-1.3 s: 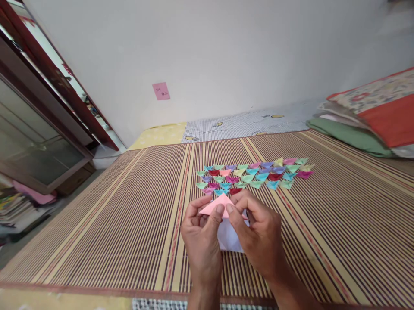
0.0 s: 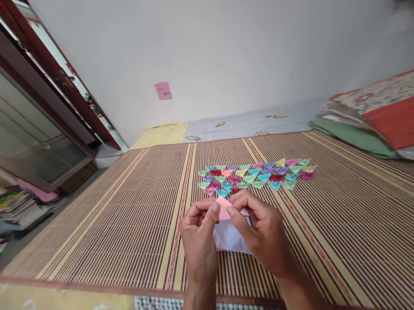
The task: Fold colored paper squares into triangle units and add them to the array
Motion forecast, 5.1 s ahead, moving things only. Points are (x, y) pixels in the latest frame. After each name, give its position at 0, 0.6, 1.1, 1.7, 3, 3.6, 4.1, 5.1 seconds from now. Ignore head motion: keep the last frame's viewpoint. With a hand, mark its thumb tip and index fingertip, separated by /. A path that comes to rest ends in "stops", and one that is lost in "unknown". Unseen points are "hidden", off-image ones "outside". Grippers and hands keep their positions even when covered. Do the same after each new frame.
pink folded paper: (224, 209) (222, 214) (222, 215) (224, 217) (225, 220) (218, 212) (223, 215) (225, 219)
left hand: (217, 204)/(217, 210) (217, 204)/(215, 210) (217, 204)/(215, 210) (220, 205)/(219, 213) (223, 206)/(219, 210) (213, 204)/(210, 203) (218, 205)/(215, 206) (222, 206)/(218, 207)
right hand: (230, 208)/(234, 220) (228, 207)/(228, 212) (228, 208)/(228, 208) (228, 207)/(231, 217) (226, 206)/(229, 214) (225, 208)/(230, 215) (227, 206)/(233, 219) (227, 206)/(220, 202)

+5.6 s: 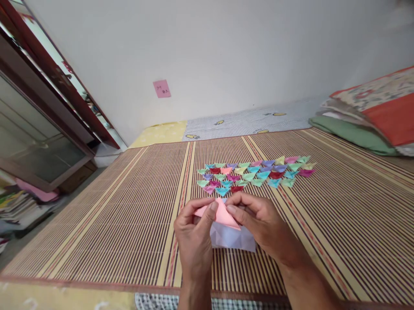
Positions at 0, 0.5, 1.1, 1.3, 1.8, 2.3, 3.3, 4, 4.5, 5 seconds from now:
pink folded paper: (222, 214) (224, 215) (226, 216) (226, 216) (225, 217) (225, 217) (225, 218) (246, 269) hidden hidden
left hand: (215, 203)/(212, 201) (220, 204)/(218, 203) (223, 205)/(220, 205) (222, 206)/(219, 206) (222, 204)/(216, 206) (222, 204)/(216, 205) (224, 205)/(221, 205) (256, 273)/(240, 283) unknown
right hand: (227, 207)/(226, 216) (228, 207)/(230, 217) (230, 208)/(231, 219) (230, 207)/(232, 220) (227, 209)/(230, 218) (228, 208)/(230, 218) (227, 205)/(229, 216) (259, 263)/(253, 258) unknown

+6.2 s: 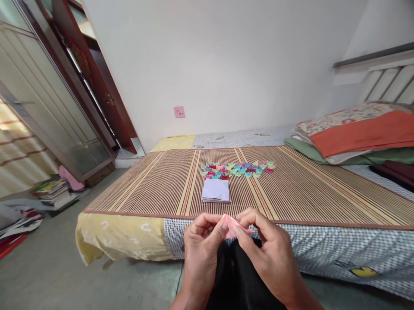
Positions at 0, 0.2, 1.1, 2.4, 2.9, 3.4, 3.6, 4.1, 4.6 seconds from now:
pink folded paper: (230, 226) (231, 226) (237, 233) (241, 235) (242, 234) (239, 228) (239, 227) (244, 226) (237, 230)
left hand: (229, 219)/(228, 223) (230, 220)/(229, 226) (241, 225)/(235, 232) (242, 227)/(239, 232) (245, 228)/(241, 232) (249, 231)/(239, 233) (246, 229)/(237, 237) (231, 221)/(243, 241) (239, 226)/(238, 238)
right hand: (235, 223)/(242, 236) (234, 221)/(239, 232) (239, 222)/(243, 234) (240, 223)/(239, 230) (241, 223)/(241, 231) (246, 216)/(245, 221) (247, 213)/(245, 218) (247, 211)/(246, 217) (237, 222)/(236, 222)

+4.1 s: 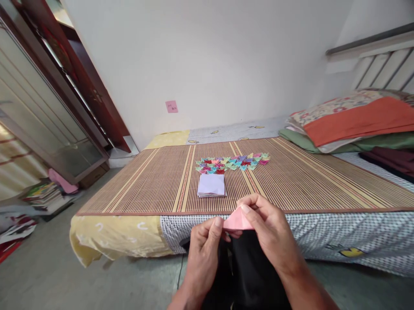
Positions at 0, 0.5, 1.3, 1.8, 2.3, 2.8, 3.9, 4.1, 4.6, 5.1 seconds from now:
pink folded paper: (237, 220) (230, 225) (225, 218) (228, 217) (231, 226) (229, 225) (218, 214) (217, 212) (215, 209) (225, 220)
left hand: (223, 216)/(237, 236) (232, 221)/(231, 233) (223, 215)/(220, 224) (225, 216)/(224, 225) (228, 219)/(224, 228) (224, 215)/(222, 227) (214, 210)/(213, 222) (212, 209)/(211, 222) (211, 210)/(210, 218) (220, 217)/(217, 224)
right hand: (240, 205)/(239, 211) (229, 217)/(230, 217) (241, 207)/(242, 223) (232, 211)/(227, 219) (241, 205)/(246, 224) (232, 212)/(240, 233) (222, 217)/(230, 236) (220, 215)/(227, 235) (218, 222)/(222, 237) (226, 214)/(227, 226)

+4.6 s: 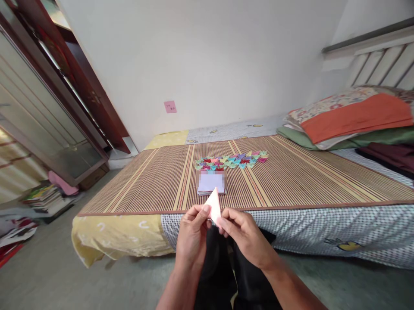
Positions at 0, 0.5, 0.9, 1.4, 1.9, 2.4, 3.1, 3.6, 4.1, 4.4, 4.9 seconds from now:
pink folded paper: (214, 206) (224, 216) (227, 223) (219, 221) (223, 224) (231, 219) (233, 219) (237, 235) (226, 215) (227, 217) (235, 223)
left hand: (210, 206)/(210, 215) (219, 213)/(217, 220) (225, 218)/(220, 226) (220, 215)/(217, 216) (225, 218)/(214, 208) (226, 217)/(226, 228) (229, 220)/(227, 221) (241, 226)/(232, 234) (222, 210)/(223, 210) (225, 211)/(224, 209) (228, 212)/(237, 222)
right hand: (217, 217)/(222, 232) (225, 210)/(227, 221) (233, 207)/(234, 219) (223, 218)/(221, 223) (226, 215)/(225, 221) (235, 207)/(236, 217) (237, 203)/(236, 212) (229, 218)/(233, 228) (229, 217)/(227, 216) (232, 217)/(231, 219) (234, 217)/(223, 216)

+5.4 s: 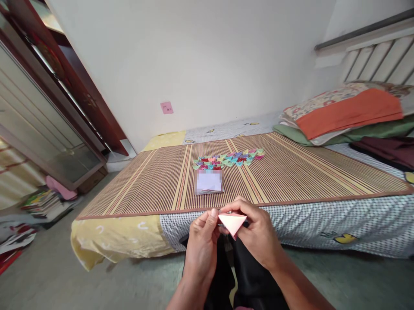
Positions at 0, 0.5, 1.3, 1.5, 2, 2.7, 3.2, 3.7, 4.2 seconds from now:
pink folded paper: (232, 223) (227, 224) (219, 216) (219, 216) (221, 219) (220, 225) (223, 227) (220, 222) (217, 219)
left hand: (220, 208)/(228, 218) (225, 212)/(233, 219) (213, 207)/(218, 211) (213, 208)/(219, 213) (218, 209)/(223, 221) (236, 223)/(229, 233) (228, 218)/(224, 233) (221, 212)/(216, 222) (213, 208)/(213, 217)
right hand: (227, 219)/(222, 217) (227, 213)/(220, 216) (226, 208)/(221, 208) (227, 207)/(221, 215) (224, 209)/(222, 221) (224, 214)/(226, 224) (223, 210)/(225, 218) (223, 208)/(229, 225) (221, 216)/(230, 229)

